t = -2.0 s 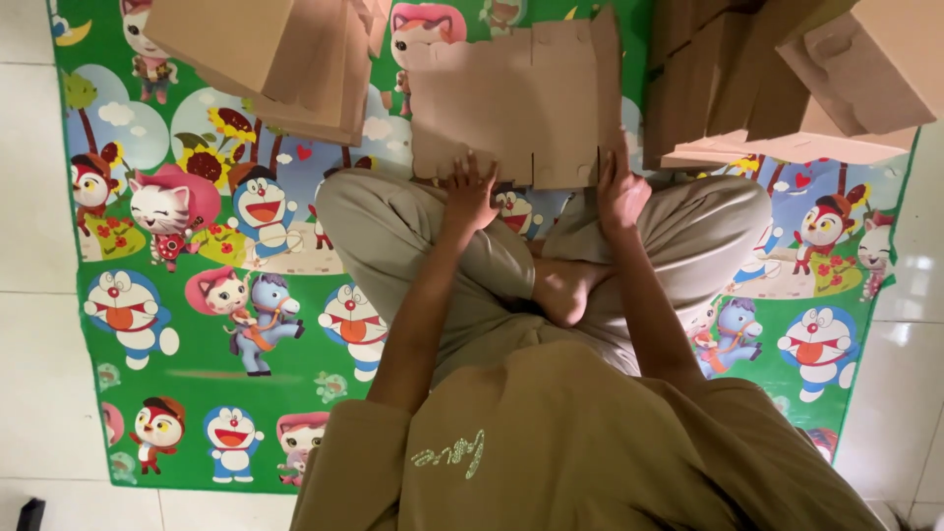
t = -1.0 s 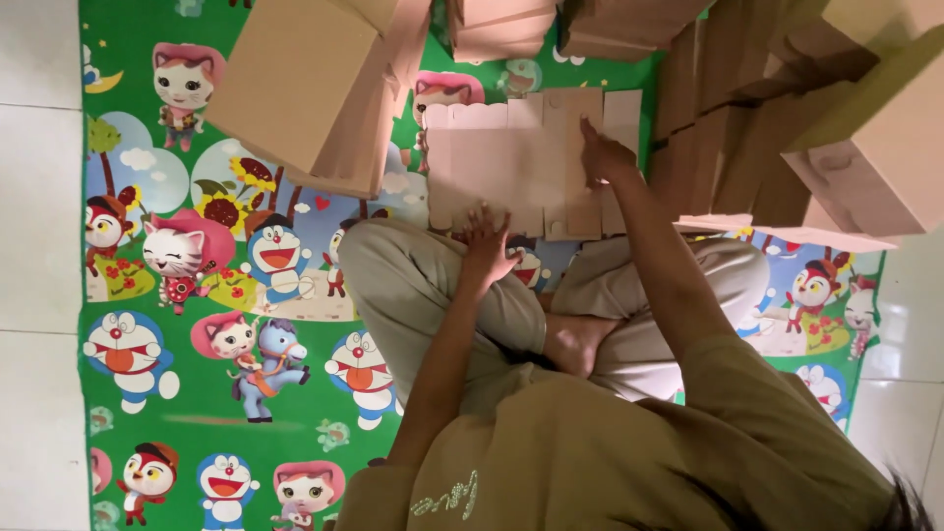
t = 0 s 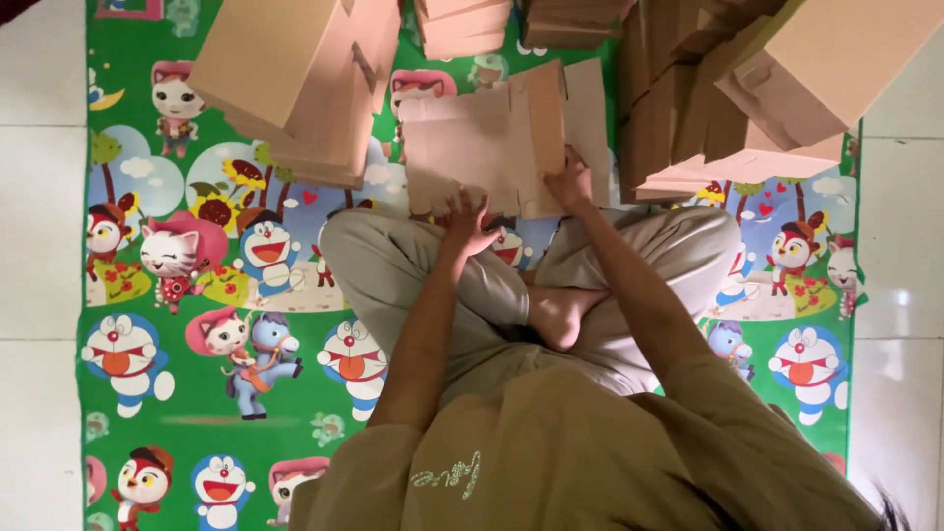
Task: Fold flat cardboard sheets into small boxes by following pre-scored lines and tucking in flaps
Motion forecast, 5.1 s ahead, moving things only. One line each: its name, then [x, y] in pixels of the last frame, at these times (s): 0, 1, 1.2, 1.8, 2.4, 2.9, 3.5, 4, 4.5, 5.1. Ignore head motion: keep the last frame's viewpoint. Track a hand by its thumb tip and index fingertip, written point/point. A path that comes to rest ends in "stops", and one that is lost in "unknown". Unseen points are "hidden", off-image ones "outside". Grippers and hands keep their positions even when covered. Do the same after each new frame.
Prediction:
brown die-cut cardboard box blank: [496, 146] [498, 159] [482, 154] [461, 162] [474, 172] [477, 175] [490, 156] [495, 186] [481, 172] [507, 150]
left hand: [505, 231]/[487, 194] [494, 215]/[483, 189] [511, 210]/[497, 187] [470, 211]/[458, 178] [480, 226]/[465, 167] [455, 199]/[421, 184] [433, 205]/[441, 168] [449, 216]/[432, 154] [424, 190]/[412, 187] [512, 166]/[504, 113]
right hand: [545, 175]/[557, 148] [523, 166]/[535, 157] [497, 173]/[526, 152] [496, 204]/[478, 177] [491, 163]/[489, 155] [474, 209]/[485, 177] [550, 180]/[554, 163] [560, 232]/[546, 175] [538, 213]/[533, 152] [530, 207]/[535, 142]

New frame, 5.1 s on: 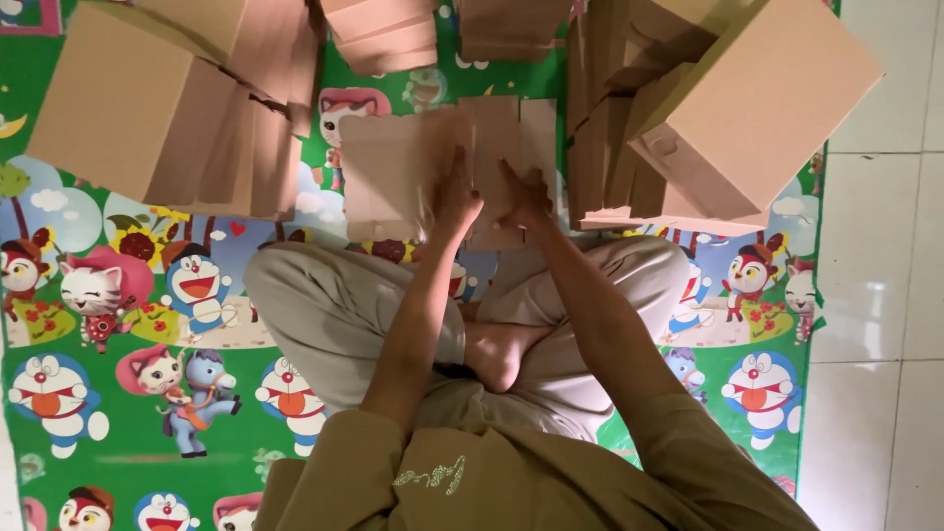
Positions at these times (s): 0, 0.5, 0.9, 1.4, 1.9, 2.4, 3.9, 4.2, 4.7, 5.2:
brown die-cut cardboard box blank: [469, 170] [477, 156] [486, 172] [486, 148] [476, 158] [460, 178] [450, 166] [457, 162] [451, 167] [462, 165]
left hand: [474, 189]/[462, 134] [490, 179]/[468, 139] [488, 179]/[462, 122] [497, 228]/[457, 188] [426, 194]/[434, 187] [385, 224]/[410, 216] [469, 230]/[464, 218] [477, 244]/[476, 209] [493, 224]/[482, 191] [499, 248]/[479, 203]
right hand: [497, 227]/[501, 158] [503, 200]/[516, 166] [503, 199]/[524, 160] [511, 203]/[525, 141] [504, 235]/[516, 189] [558, 219]/[558, 198] [495, 230]/[506, 221] [512, 218]/[528, 210] [505, 227]/[511, 198] [503, 243]/[487, 199]

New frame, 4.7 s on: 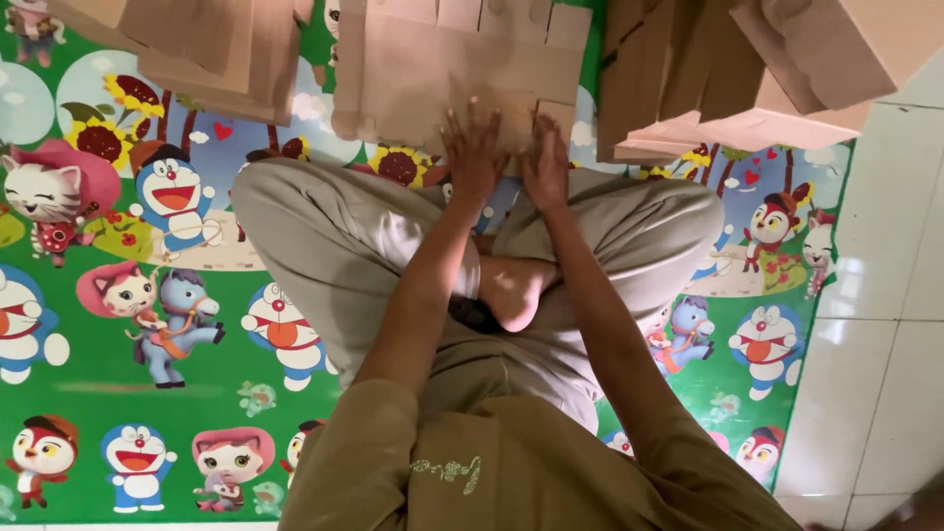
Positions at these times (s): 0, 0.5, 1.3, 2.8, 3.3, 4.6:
brown die-cut cardboard box blank: [469, 77] [478, 79] [484, 81] [477, 77] [487, 71] [487, 83]
left hand: [506, 149]/[499, 110] [508, 178]/[493, 125] [404, 147]/[409, 114] [401, 89]/[405, 93] [457, 130]/[455, 98] [372, 114]/[368, 69]
right hand: [523, 152]/[535, 117] [513, 172]/[501, 121] [477, 174]/[468, 134] [480, 126]/[493, 126] [451, 122]/[494, 104] [458, 132]/[494, 112]

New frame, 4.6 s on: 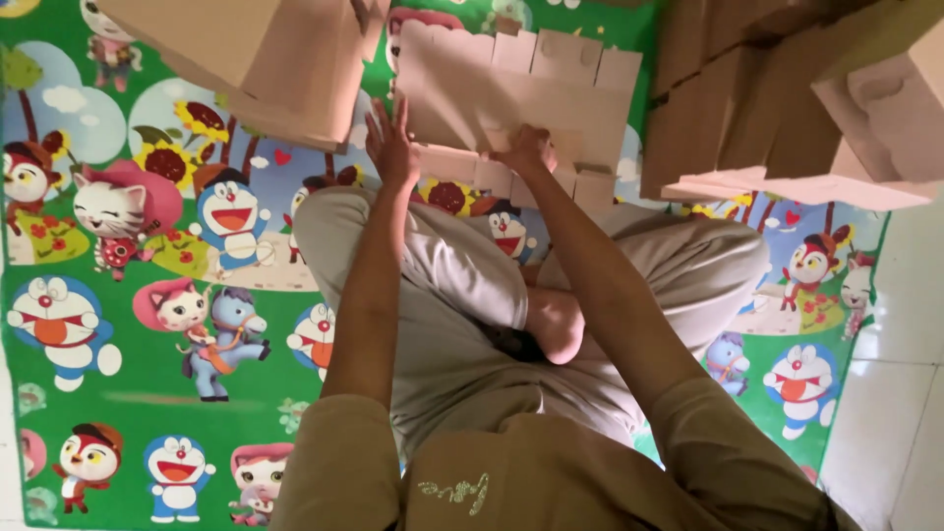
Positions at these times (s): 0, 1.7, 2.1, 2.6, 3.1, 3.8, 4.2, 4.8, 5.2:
brown die-cut cardboard box blank: [513, 109] [500, 118] [498, 126] [495, 133] [500, 131] [509, 131] [510, 143] stops
left hand: [401, 135]/[400, 93] [564, 96]/[558, 94] [505, 67]/[519, 39] [484, 99]/[493, 63] [486, 146]/[500, 83] [513, 167]/[515, 109] [488, 122]/[491, 90] [446, 133]/[453, 109] [470, 127]/[468, 90]
right hand: [483, 154]/[518, 136] [609, 127]/[616, 104] [580, 156]/[562, 124] [577, 161]/[564, 127] [572, 176]/[547, 131] [556, 136]/[528, 114] [554, 173]/[525, 120] stops

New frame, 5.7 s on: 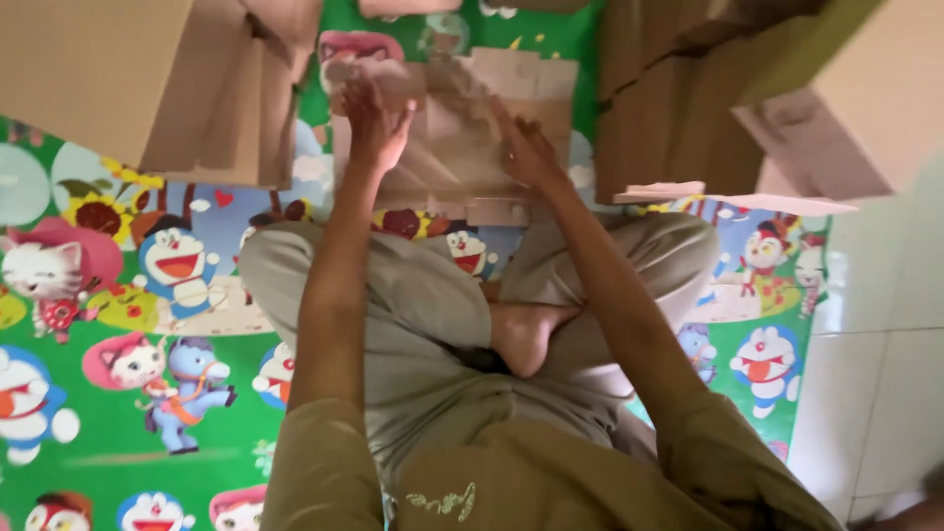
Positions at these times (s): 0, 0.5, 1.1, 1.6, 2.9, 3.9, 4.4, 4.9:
brown die-cut cardboard box blank: [457, 145] [443, 138] [495, 163] [458, 256] [490, 194] [440, 154] [445, 167] [443, 173]
left hand: [422, 112]/[373, 72] [563, 205]/[564, 181] [506, 167]/[506, 153] [515, 244]/[501, 231] [564, 253]/[541, 227] [472, 252]/[460, 232] [471, 242]/[466, 229] [469, 241]/[464, 227]
right hand: [519, 150]/[500, 110] [517, 211]/[519, 215] [555, 208]/[560, 209] [528, 230]/[531, 224] [534, 242]/[542, 237] [487, 233]/[494, 232] [483, 235]/[484, 232] [472, 237]/[477, 232]

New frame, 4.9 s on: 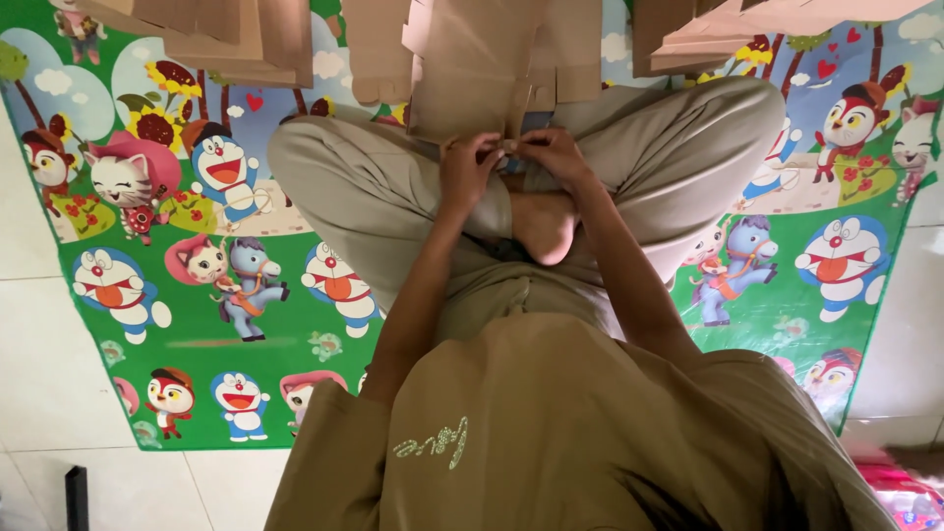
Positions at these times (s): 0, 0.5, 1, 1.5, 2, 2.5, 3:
brown die-cut cardboard box blank: [475, 71] [475, 68] [489, 39] [495, 49] [493, 55] [498, 71] [492, 69]
left hand: [504, 149]/[499, 134] [499, 148]/[503, 132] [550, 48]/[527, 36] [522, 68]/[530, 54] [537, 98]/[533, 92] [552, 115]/[538, 95] [536, 119]/[527, 109]
right hand: [509, 146]/[515, 141] [501, 141]/[512, 142] [512, 126]/[519, 106] [552, 90]/[555, 89] [544, 97]/[547, 101] [551, 113]/[554, 115] [538, 117]/[542, 118]

